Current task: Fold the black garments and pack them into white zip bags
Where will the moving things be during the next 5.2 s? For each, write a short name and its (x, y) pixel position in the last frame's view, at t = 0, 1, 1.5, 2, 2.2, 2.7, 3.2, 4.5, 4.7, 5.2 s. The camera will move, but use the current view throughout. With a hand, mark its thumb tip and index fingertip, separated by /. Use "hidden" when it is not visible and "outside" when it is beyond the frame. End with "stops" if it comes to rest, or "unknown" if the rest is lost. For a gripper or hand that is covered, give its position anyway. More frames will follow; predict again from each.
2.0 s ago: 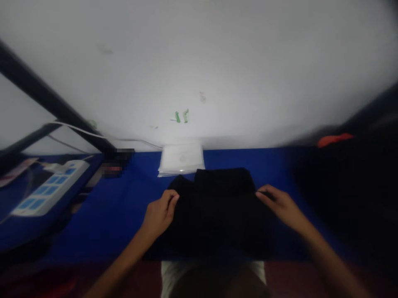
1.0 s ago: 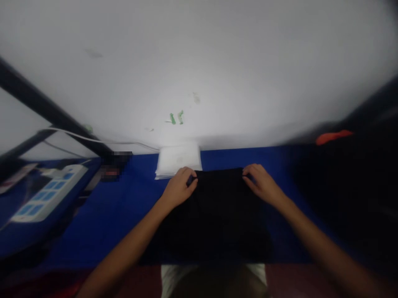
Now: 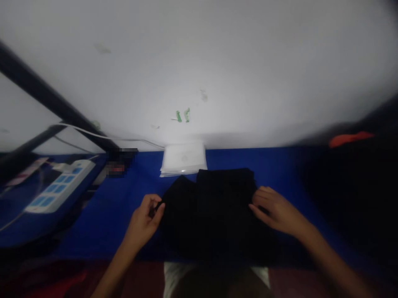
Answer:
black garment: (208, 214) (243, 201) (246, 201) (221, 184) (221, 179) (233, 171) (231, 170) (231, 181) stops
white zip bag: (184, 158) (184, 158) (184, 158) (184, 158) (184, 158) (185, 158) (200, 163) (213, 168) (213, 169) (213, 177)
left hand: (163, 204)/(159, 202) (226, 203)/(218, 207) (237, 214)/(233, 210) (210, 172)/(204, 172) (186, 167)/(186, 166) (176, 165)/(177, 164) (197, 178)/(198, 165) (215, 207)/(215, 200) (214, 205)/(215, 202) (230, 211)/(224, 205)
right hand: (251, 207)/(257, 214) (266, 199)/(259, 191) (259, 211)/(252, 178) (233, 201)/(223, 190) (233, 191)/(228, 181) (240, 179)/(236, 170) (239, 184)/(234, 171) (232, 182)/(227, 174) (232, 191)/(227, 172) (227, 189)/(228, 164)

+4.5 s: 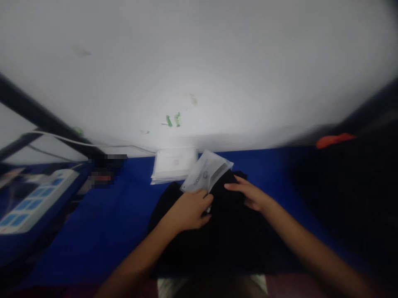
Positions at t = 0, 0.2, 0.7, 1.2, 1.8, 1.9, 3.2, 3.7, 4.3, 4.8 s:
black garment: (224, 186) (224, 186) (223, 185) (223, 188) (217, 193) (218, 195) hidden hidden hidden hidden
white zip bag: (206, 173) (206, 174) (206, 183) (210, 188) (213, 190) (214, 192) (223, 194) (215, 193) (204, 177) (212, 174)
left hand: (209, 214)/(208, 207) (208, 212)/(208, 209) (224, 218)/(218, 212) (226, 210)/(221, 199) (204, 180)/(206, 178) (204, 180)/(206, 179) (207, 184)/(214, 187) (211, 188)/(210, 186) (181, 169)/(197, 172) (214, 189)/(215, 203)
right hand: (225, 187)/(220, 178) (226, 197)/(220, 177) (220, 194)/(221, 168) (219, 189)/(220, 170) (228, 184)/(222, 183) (228, 186)/(221, 184) (225, 196)/(226, 198) (224, 202)/(214, 191) (227, 200)/(222, 190) (220, 202)/(216, 202)

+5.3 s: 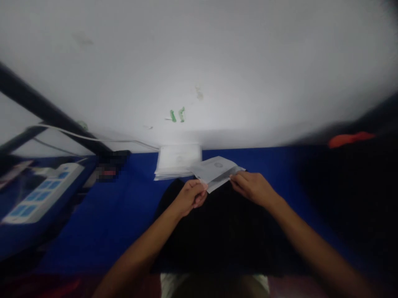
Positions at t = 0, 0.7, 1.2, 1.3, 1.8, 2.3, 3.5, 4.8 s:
white zip bag: (216, 172) (213, 170) (209, 170) (209, 171) (204, 173) (215, 169) (212, 175) (212, 177)
left hand: (209, 185)/(201, 196) (210, 183)/(207, 197) (211, 185)/(204, 198) (211, 185)/(204, 198) (212, 188)/(202, 200) (201, 180)/(201, 192) (214, 184)/(210, 197) (214, 185)/(208, 198)
right hand: (233, 182)/(232, 183) (226, 183)/(226, 183) (231, 181)/(228, 176) (230, 183)/(226, 177) (228, 182)/(221, 180) (229, 182)/(228, 183) (220, 193)/(220, 187) (230, 184)/(224, 176)

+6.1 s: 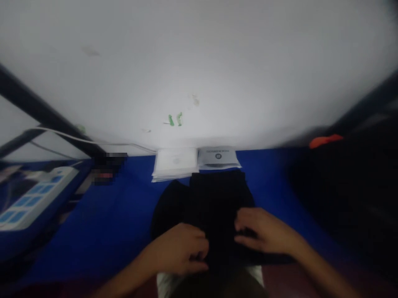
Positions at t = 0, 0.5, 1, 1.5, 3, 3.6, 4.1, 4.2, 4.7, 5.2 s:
black garment: (218, 215) (218, 221) (218, 219) (217, 218) (213, 210) (217, 201) (219, 210) (219, 214) (206, 217) (200, 211)
left hand: (207, 274)/(201, 263) (165, 259)/(174, 253) (166, 255)/(171, 256) (161, 248)/(167, 253) (172, 194)/(169, 188) (196, 181)/(194, 178) (190, 194)/(191, 192) (190, 207)/(191, 207) (160, 207)/(152, 203) (162, 198)/(159, 189)
right hand: (237, 237)/(239, 232) (267, 256)/(260, 252) (267, 239)/(263, 239) (265, 238)/(262, 237) (248, 193)/(245, 187) (238, 176)/(233, 171) (254, 194)/(247, 191) (258, 207)/(250, 204) (251, 214)/(250, 217) (235, 204)/(232, 203)

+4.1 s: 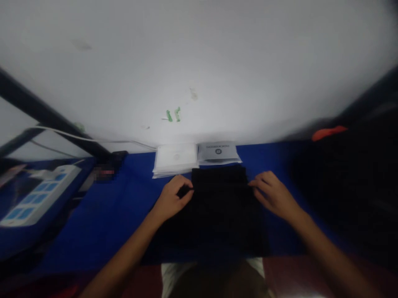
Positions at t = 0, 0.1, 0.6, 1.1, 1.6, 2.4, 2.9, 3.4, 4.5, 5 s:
black garment: (220, 205) (220, 209) (206, 212) (201, 206) (219, 200) (239, 202) (215, 180) (215, 177) (214, 174) (217, 181)
white zip bag: (177, 158) (177, 158) (177, 158) (177, 158) (177, 158) (177, 158) (177, 158) (177, 158) (193, 159) (188, 178)
left hand: (190, 189)/(192, 188) (191, 202)/(192, 202) (161, 203)/(154, 199) (163, 193)/(160, 185) (220, 202)/(223, 192) (229, 203)/(220, 200) (208, 169)/(204, 168) (174, 170)/(176, 166) (195, 179)/(197, 173) (208, 183)/(204, 188)
right hand: (255, 189)/(248, 186) (259, 202)/(251, 199) (251, 209)/(250, 212) (235, 199)/(233, 198) (213, 183)/(214, 181) (262, 193)/(255, 177) (224, 194)/(212, 177) (223, 186)/(217, 170) (225, 185)/(219, 167) (218, 189)/(212, 177)

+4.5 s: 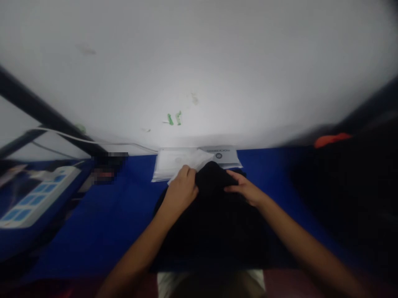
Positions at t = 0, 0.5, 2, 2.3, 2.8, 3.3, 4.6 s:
black garment: (214, 179) (216, 187) (222, 187) (219, 186) (212, 189) (213, 196) hidden
white zip bag: (193, 163) (188, 183) (199, 185) (201, 186) (201, 187) (209, 193) (223, 190)
left hand: (195, 184)/(196, 177) (207, 189)/(203, 193) (218, 224)/(212, 219) (224, 221)/(219, 213) (193, 171)/(190, 166) (203, 178)/(204, 175) (218, 197)/(218, 186)
right hand: (225, 191)/(219, 172) (217, 195)/(212, 182) (221, 189)/(217, 169) (216, 193)/(217, 169) (216, 194)/(219, 167) (219, 188)/(216, 183) (219, 185)/(215, 182)

